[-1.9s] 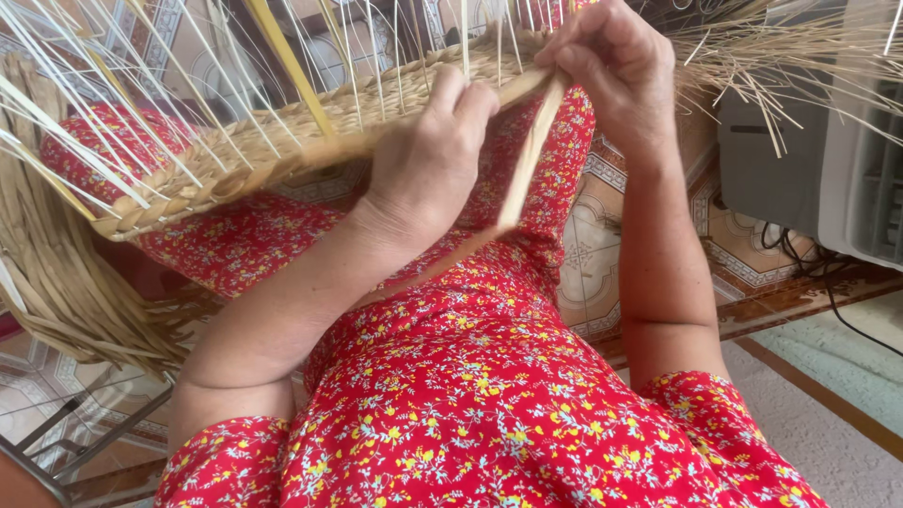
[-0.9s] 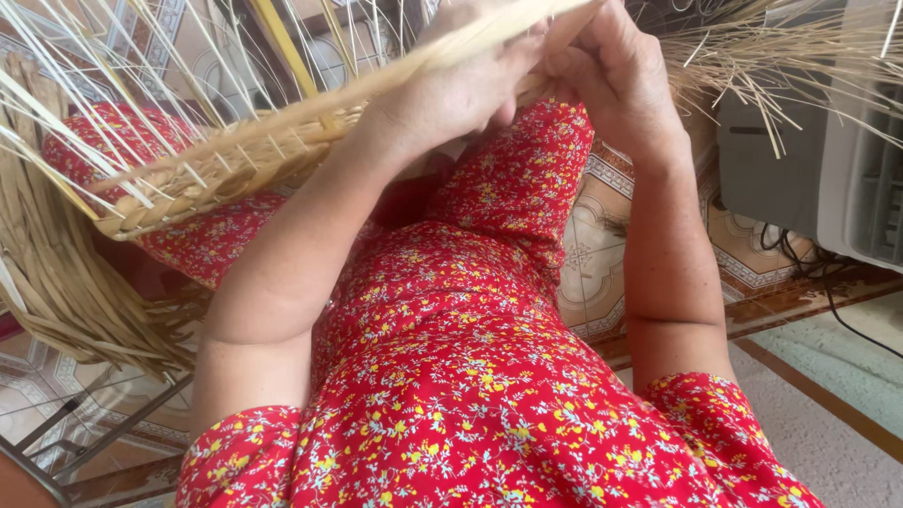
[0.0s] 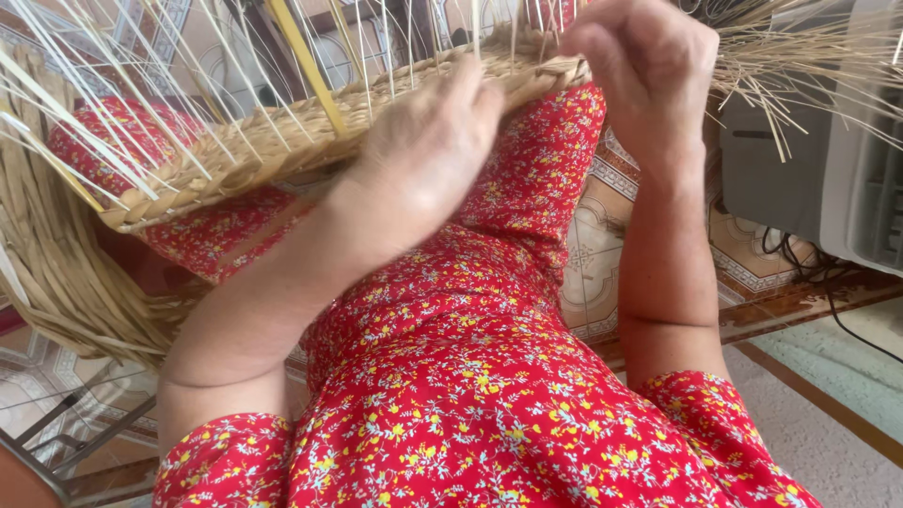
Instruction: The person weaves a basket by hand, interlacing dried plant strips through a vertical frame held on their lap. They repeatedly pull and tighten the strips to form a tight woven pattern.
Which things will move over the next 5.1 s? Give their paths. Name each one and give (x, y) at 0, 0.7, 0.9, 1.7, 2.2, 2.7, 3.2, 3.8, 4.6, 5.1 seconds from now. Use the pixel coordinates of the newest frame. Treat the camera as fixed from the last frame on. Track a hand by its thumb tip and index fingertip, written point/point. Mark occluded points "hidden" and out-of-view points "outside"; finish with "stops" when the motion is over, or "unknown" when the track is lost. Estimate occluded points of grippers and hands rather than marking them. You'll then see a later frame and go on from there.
woven basket on a wire frame: (336, 110) (345, 107) (351, 103) (346, 104) (359, 107) (360, 109) (360, 107) (356, 108) (436, 60) (441, 55)
dried plant strip: (303, 209) (493, 153) (501, 127) (533, 26) (537, 26) (294, 76) (216, 171) (447, 157) (474, 179) (475, 179)
left hand: (472, 106)/(483, 80) (546, 60)/(532, 57) (503, 116)/(517, 73) (507, 11)/(510, 26) (507, 73)/(507, 56) (475, 119)/(481, 84) (471, 84)/(450, 72) (437, 109)/(412, 83) (10, 154)/(0, 151) outside
right hand: (585, 22)/(580, 27) (553, 37)/(546, 29) (542, 70)/(538, 73) (529, 58)/(526, 47) (521, 53)/(521, 39) (517, 79)/(495, 65) (499, 60)/(502, 61) (489, 93)/(479, 82) (687, 42)/(681, 48) (677, 35)/(668, 34)

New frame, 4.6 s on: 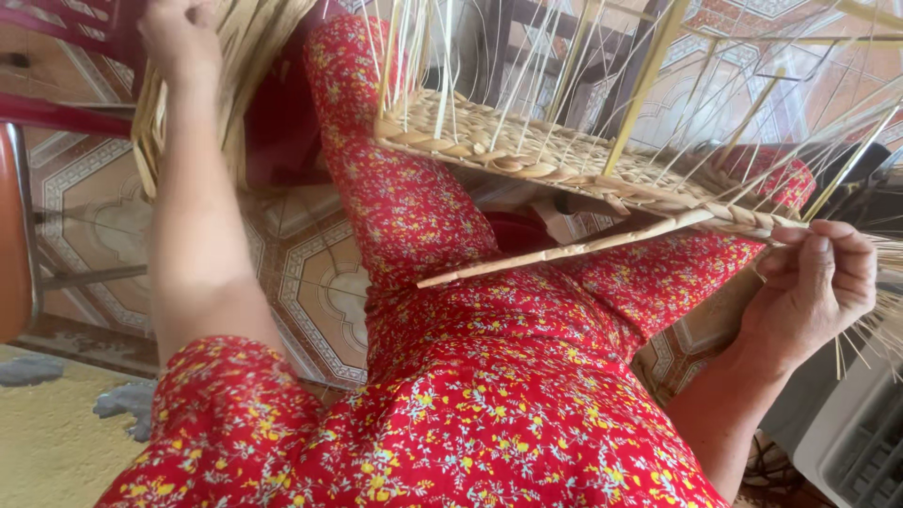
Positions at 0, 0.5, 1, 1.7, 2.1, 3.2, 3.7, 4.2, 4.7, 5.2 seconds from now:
woven basket on a wire frame: (607, 141) (617, 141) (636, 145) (609, 138) (591, 141) (601, 146) (582, 140) (595, 141) (597, 136) (606, 123)
dried plant strip: (593, 247) (596, 248) (581, 254) (581, 254) (586, 254) (509, 213) (736, 144) (592, 169) (524, 136) hidden
dried plant strip: hidden hidden (445, 34) (479, 179) (461, 204) (628, 186) (573, 201) (579, 199) (575, 159) (570, 108)
left hand: (202, 1)/outside outside (291, 13)/outside (658, 225)/(664, 206) (664, 198)/(664, 190) (625, 182)/(622, 188) (665, 147)/(659, 160) (603, 145)/(603, 135) (589, 155)/(601, 152) (674, 227)/(658, 198)
right hand: (818, 240)/(814, 242) (815, 231)/(812, 227) (770, 263)/(789, 233) (721, 199)/(743, 172) (690, 208)/(704, 209) (658, 199)/(673, 184) (681, 176)/(689, 171) (651, 168)/(664, 165) (701, 154)/(706, 156) (647, 174)/(659, 168)

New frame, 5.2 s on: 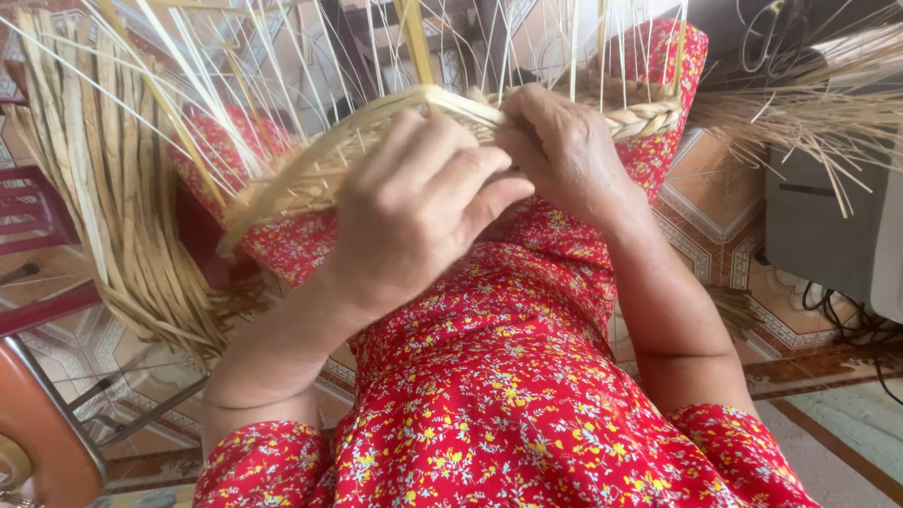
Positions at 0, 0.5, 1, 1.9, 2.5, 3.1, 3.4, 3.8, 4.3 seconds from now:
woven basket on a wire frame: (437, 102) (434, 113) (437, 115) (437, 118) (446, 114) (447, 117) (450, 120) (453, 116) (445, 117)
dried plant strip: hidden hidden hidden (299, 218) (473, 74) (393, 124) (357, 146) (321, 169) (447, 79)
dried plant strip: (374, 116) (384, 93) (301, 217) hidden hidden (426, 81) (436, 196) hidden hidden
left hand: (514, 186)/(486, 165) (488, 66)/(501, 76) (464, 182)/(413, 93) (448, 167)/(452, 144) (473, 137)/(458, 166) (498, 155)/(491, 155) (409, 170)/(408, 134) (448, 144)/(449, 135) (461, 149)/(445, 146)
right hand: (505, 129)/(511, 119) (523, 107)/(521, 103) (489, 121)/(487, 114) (512, 114)/(514, 109) (505, 122)/(510, 116) (497, 116)/(491, 108) (486, 119)/(489, 115) (509, 111)/(503, 98) (476, 110)/(480, 91)

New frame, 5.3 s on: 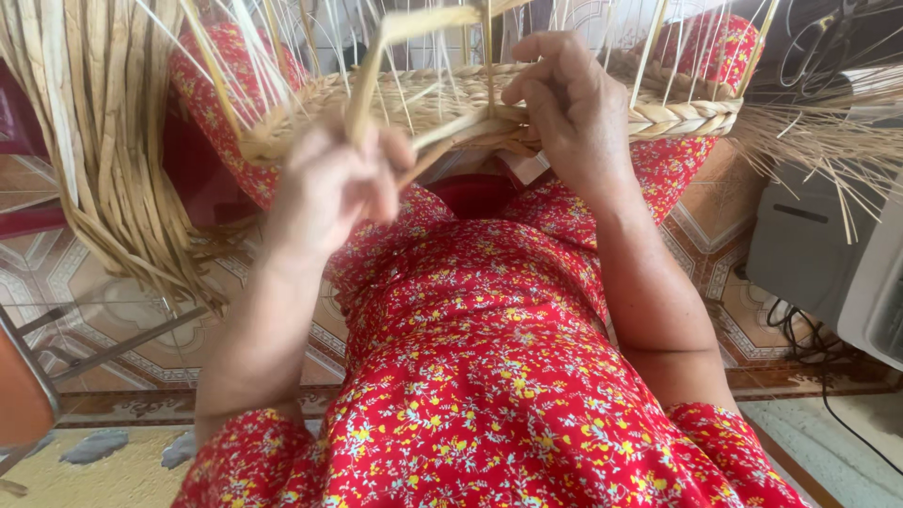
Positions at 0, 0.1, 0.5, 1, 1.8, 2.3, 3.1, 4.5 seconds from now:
woven basket on a wire frame: (491, 87) (489, 83) (489, 79) (484, 83) (479, 65) (485, 68) (498, 61) (471, 77)
dried plant strip: (432, 110) (427, 114) (395, 140) hidden hidden hidden hidden hidden
dried plant strip: (374, 56) (351, 91) (238, 125) (244, 141) (373, 160) (435, 169) (399, 189) (399, 189)
left hand: (381, 148)/(383, 144) (372, 172)/(378, 173) (258, 155)/(283, 192) (444, 100)/(429, 97) (476, 142)/(477, 124) (398, 151)/(400, 150) (158, 52)/(152, 60) (337, 191)/(327, 180)
right hand: (528, 79)/(523, 49) (523, 81)/(517, 53) (523, 81)/(512, 65) (463, 136)/(460, 101) (468, 92)/(464, 102) (474, 105)/(474, 94) (603, 124)/(592, 113) (510, 166)/(520, 130)

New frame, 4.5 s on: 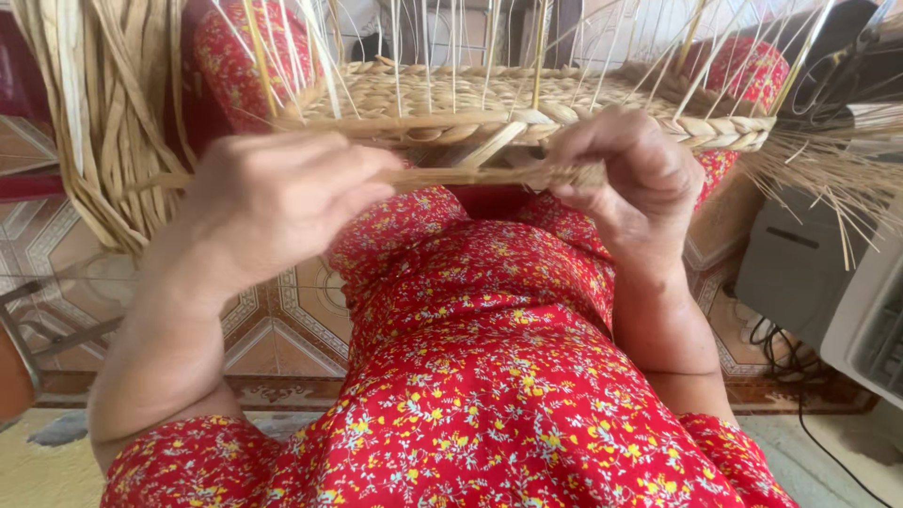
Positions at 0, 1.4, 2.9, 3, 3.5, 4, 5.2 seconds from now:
dried plant strip: (381, 127) (317, 149) hidden hidden hidden hidden hidden
dried plant strip: (423, 176) (486, 180) (405, 68) (305, 63) (254, 125) (283, 127) (388, 129)
left hand: (380, 187)/(372, 175) (515, 141)/(500, 129) (439, 74)/(457, 45) (483, 196)/(453, 69) (430, 122)/(424, 105) (463, 52)/(471, 84) (398, 132)/(391, 111)
right hand: (561, 177)/(575, 143) (534, 161)/(548, 159) (507, 120)/(493, 110) (496, 116)/(493, 123) (458, 133)/(461, 110) (494, 105)/(492, 91) (437, 143)/(438, 130)

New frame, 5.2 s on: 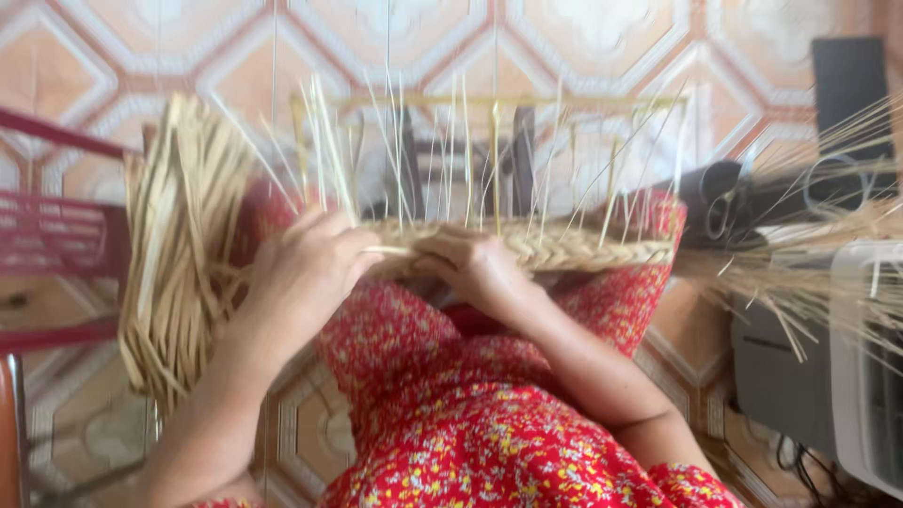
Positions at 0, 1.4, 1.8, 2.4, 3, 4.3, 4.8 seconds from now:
woven basket on a wire frame: (497, 212) (494, 215) (498, 214) (501, 213) (509, 217) (492, 229) (494, 232)
dried plant strip: (381, 251) (301, 300) (393, 248) (323, 239) (273, 252) (383, 263) (218, 236)
left hand: (389, 253)/(383, 238) (396, 275)/(395, 243) (399, 263)/(387, 245) (395, 245)/(393, 248) (356, 235)/(394, 235) (363, 268)/(378, 257) (377, 259)/(369, 261)
right hand: (419, 258)/(419, 248) (426, 237)/(428, 224) (405, 257)/(405, 248) (415, 241)/(417, 231) (418, 232)/(419, 230) (421, 239)/(416, 232) (399, 245)/(402, 235)

